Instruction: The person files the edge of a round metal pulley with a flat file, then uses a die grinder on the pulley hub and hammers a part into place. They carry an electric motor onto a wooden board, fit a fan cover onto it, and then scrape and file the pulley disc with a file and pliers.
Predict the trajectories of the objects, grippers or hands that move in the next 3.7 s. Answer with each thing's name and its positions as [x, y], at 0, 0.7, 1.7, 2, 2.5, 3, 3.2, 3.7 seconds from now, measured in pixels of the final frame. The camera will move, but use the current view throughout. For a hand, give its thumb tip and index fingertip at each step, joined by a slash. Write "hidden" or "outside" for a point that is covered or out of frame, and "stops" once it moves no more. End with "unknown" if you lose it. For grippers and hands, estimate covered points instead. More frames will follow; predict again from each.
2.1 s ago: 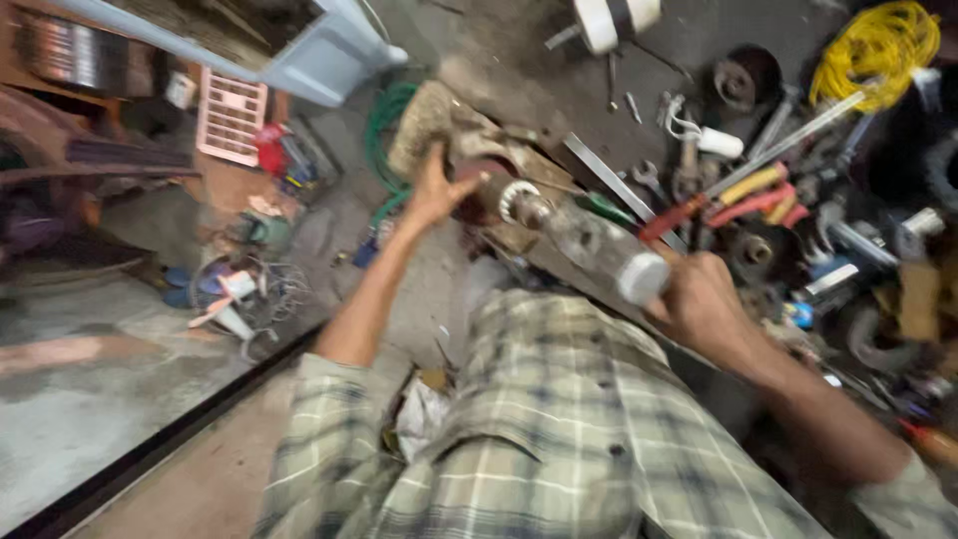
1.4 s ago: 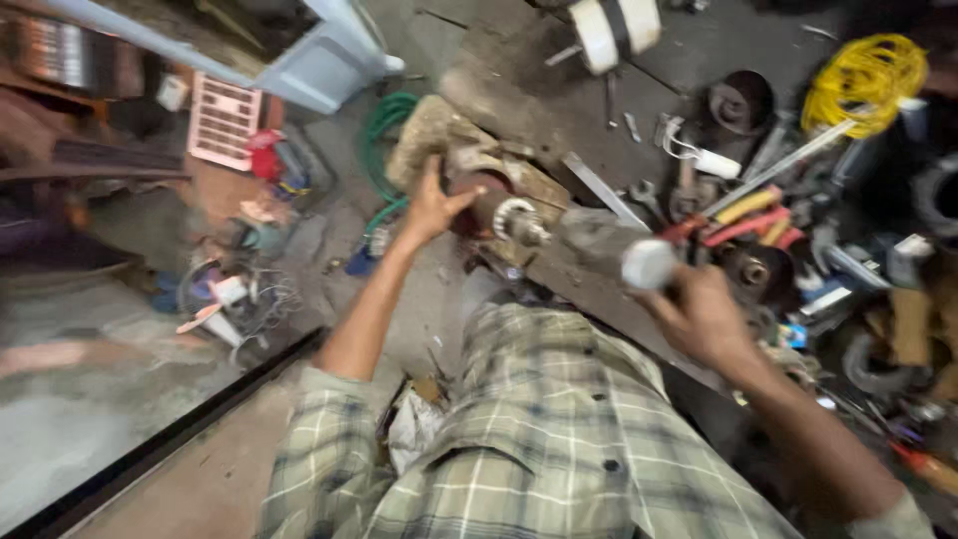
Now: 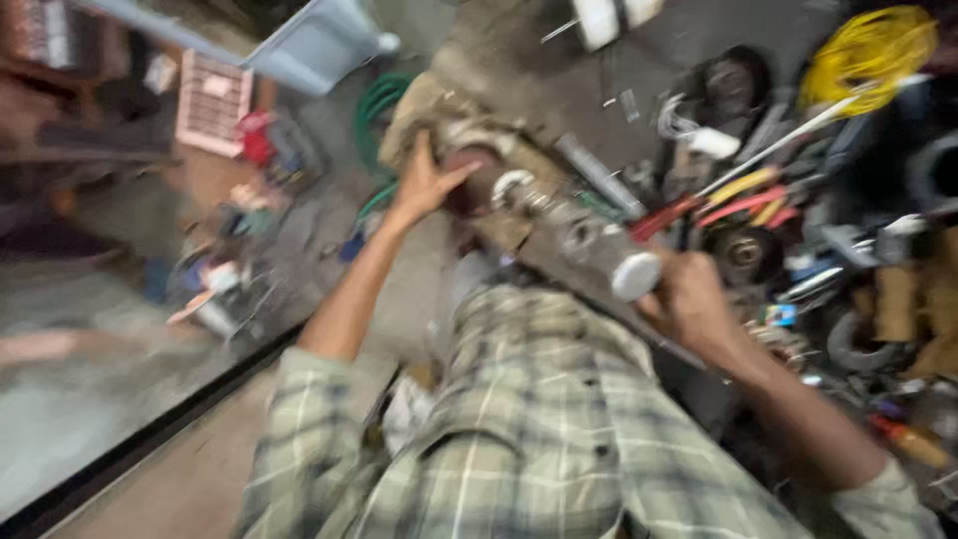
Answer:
hammer with black grip: [611, 258] [725, 184] [711, 153] stops
rotor shaft with pump head: [486, 181] [481, 181] [467, 179] [455, 177] [437, 181] stops
left hand: [474, 164]/[421, 125] [467, 163]/[424, 123] [454, 154]/[440, 130] [455, 163]/[432, 137] [413, 180]/[415, 157] [454, 41]/[452, 15] [550, 47]/outside [594, 28]/outside
right hand: [639, 288]/[633, 252] [712, 200]/[752, 184] [504, 214]/[542, 200] [482, 217]/[502, 200] [657, 79]/[682, 80] unknown

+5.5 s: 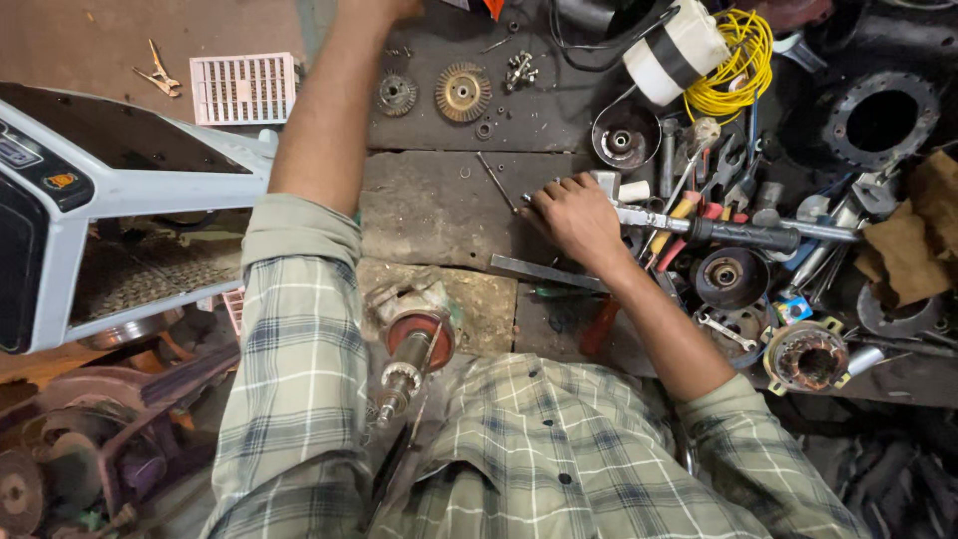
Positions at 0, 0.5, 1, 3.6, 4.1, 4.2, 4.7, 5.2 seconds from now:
small orange and white box: [482, 7] [410, 50] [340, 92] hidden hidden hidden hidden hidden
finned motor housing on white board: hidden hidden hidden hidden hidden hidden outside [553, 1]
right hand: [525, 214]/[546, 208] [528, 214]/[546, 208] [529, 213]/[552, 206] [578, 48]/[585, 18] unknown

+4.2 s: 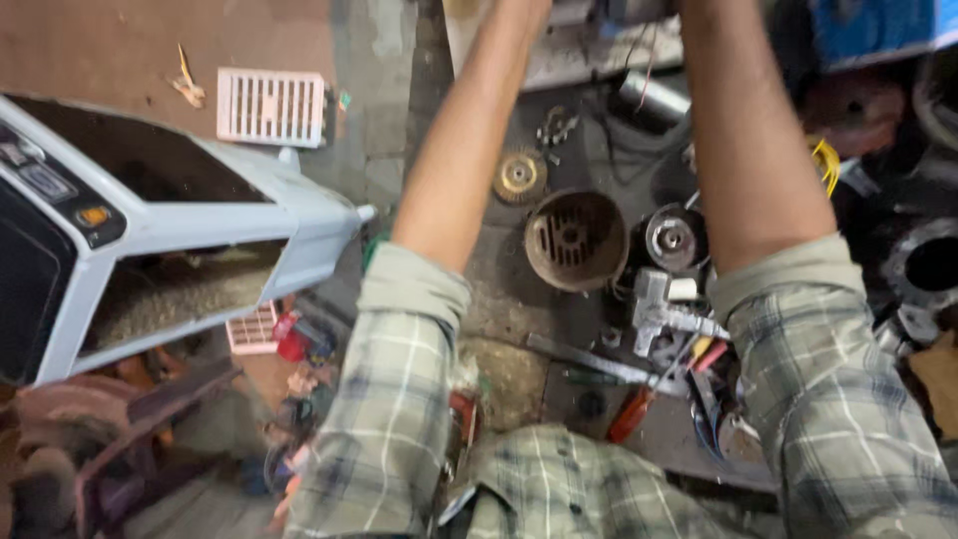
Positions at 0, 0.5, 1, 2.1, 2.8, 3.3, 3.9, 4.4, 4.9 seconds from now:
finned motor housing on white board: hidden [624, 52] [626, 112] [693, 221] outside outside [629, 520] [607, 426] [610, 421]

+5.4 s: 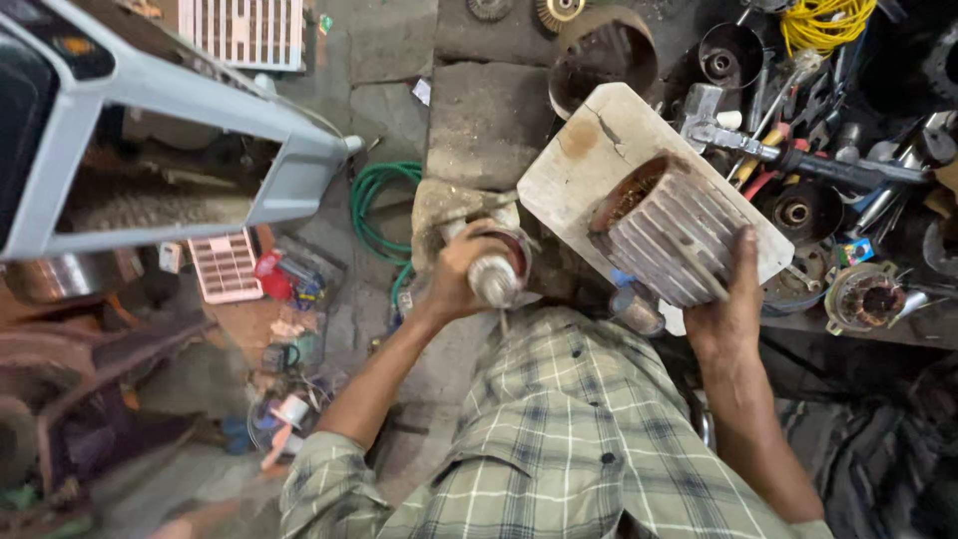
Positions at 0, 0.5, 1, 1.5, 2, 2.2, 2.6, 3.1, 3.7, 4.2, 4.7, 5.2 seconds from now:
rotor shaft with pump head: [491, 266] [380, 330] [338, 338] [335, 337] [356, 311] [359, 303] [349, 255] [407, 183] [336, 202] [275, 210] [339, 207] [357, 207]
finned motor housing on white board: [674, 229] [665, 223] [603, 278] [542, 241] [551, 222] [549, 217] [526, 265] [526, 265] [526, 265] [526, 265] [547, 222] [558, 217]
left hand: [513, 281]/[505, 254] [407, 344]/[383, 313] [357, 339]/[339, 317] [357, 339]/[332, 317] [374, 317]/[355, 293] [379, 312]/[354, 286] [376, 281]/[324, 250] [446, 253]/[429, 250] [271, 184]/[168, 162] [246, 200]/[147, 214] [319, 206]/[247, 216] [341, 204]/[278, 217]
right hand: [751, 236]/[720, 217] [742, 211]/[716, 197] [658, 265]/[654, 245] [593, 214]/[582, 206] [610, 192]/[589, 192] [616, 189]/[589, 188] [463, 137]/[464, 128] [408, 105]/[370, 72] [313, 178]/[301, 123] [656, 161]/[655, 144] [607, 220]/[605, 202] [612, 224]/[612, 201]

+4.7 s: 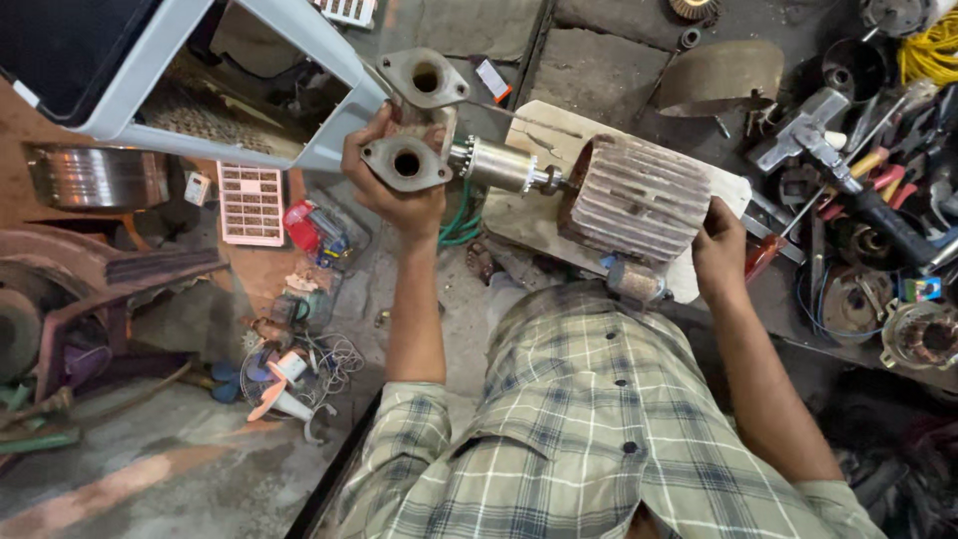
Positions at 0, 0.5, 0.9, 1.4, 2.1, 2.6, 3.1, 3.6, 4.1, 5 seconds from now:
rotor shaft with pump head: [442, 142] [452, 148] [453, 144] [451, 142] [449, 147] [491, 150] [516, 162] [536, 173] [521, 172] [518, 134]
finned motor housing on white board: [636, 201] [648, 198] [654, 200] [658, 201] [655, 204] [646, 201] [635, 202] [639, 199] [627, 201] [620, 188]
left hand: [438, 131]/[367, 124] [453, 136]/[389, 135] [454, 133]/[389, 128] [455, 142]/[389, 136] [444, 148]/[379, 144] [501, 154]/[434, 146] [539, 168]/[473, 163] [564, 191]/[504, 176] [532, 202]/[519, 192] [528, 145]/[503, 141]
right hand: [683, 215]/[683, 198] [686, 221]/[690, 199] [690, 232]/[694, 207] [692, 236]/[692, 218] [693, 237]/[693, 218] [676, 235]/[679, 218] [667, 233]/[663, 218] [691, 232]/[686, 224] [684, 233]/[682, 231] [666, 214]/[671, 236]

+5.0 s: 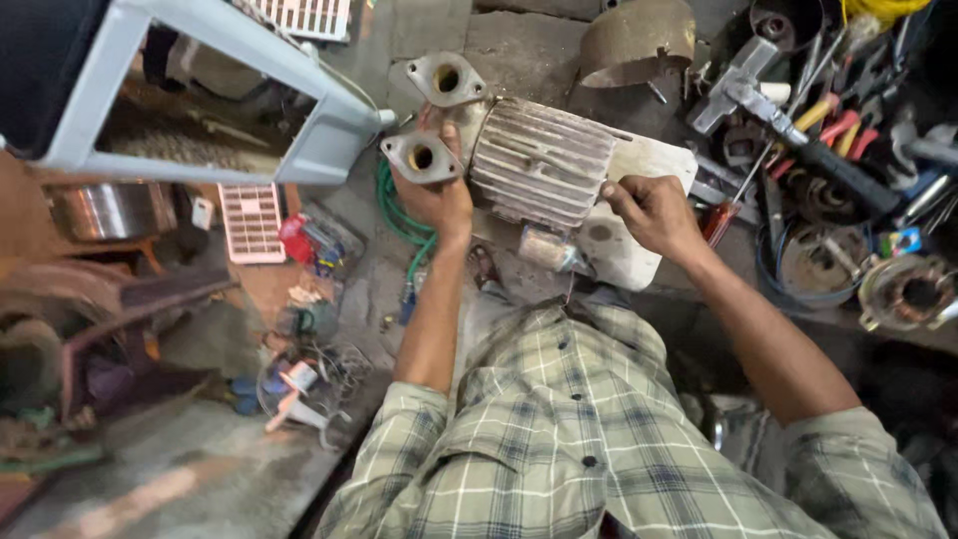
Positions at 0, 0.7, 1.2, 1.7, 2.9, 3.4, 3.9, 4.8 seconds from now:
rotor shaft with pump head: [442, 123] [472, 134] [502, 181] [544, 234] [510, 203] [489, 196] [519, 219] [518, 235]
finned motor housing on white board: [542, 165] [535, 241] [550, 293] [532, 215] [489, 203] [475, 195] [499, 214] [502, 218]
left hand: [449, 132]/[427, 131] [469, 146]/[468, 133] [500, 191]/[508, 183] [495, 135]/[502, 140] [475, 142]/[478, 159] [478, 139]/[487, 143] [495, 133]/[492, 132] [506, 147]/[490, 154]
right hand: [606, 188]/[619, 211] [569, 307]/[576, 328] [569, 375]/[587, 408] [520, 262]/[557, 271] [574, 391]/[582, 301] [508, 375]/[523, 291] [512, 402]/[526, 320] [494, 401]/[512, 315]

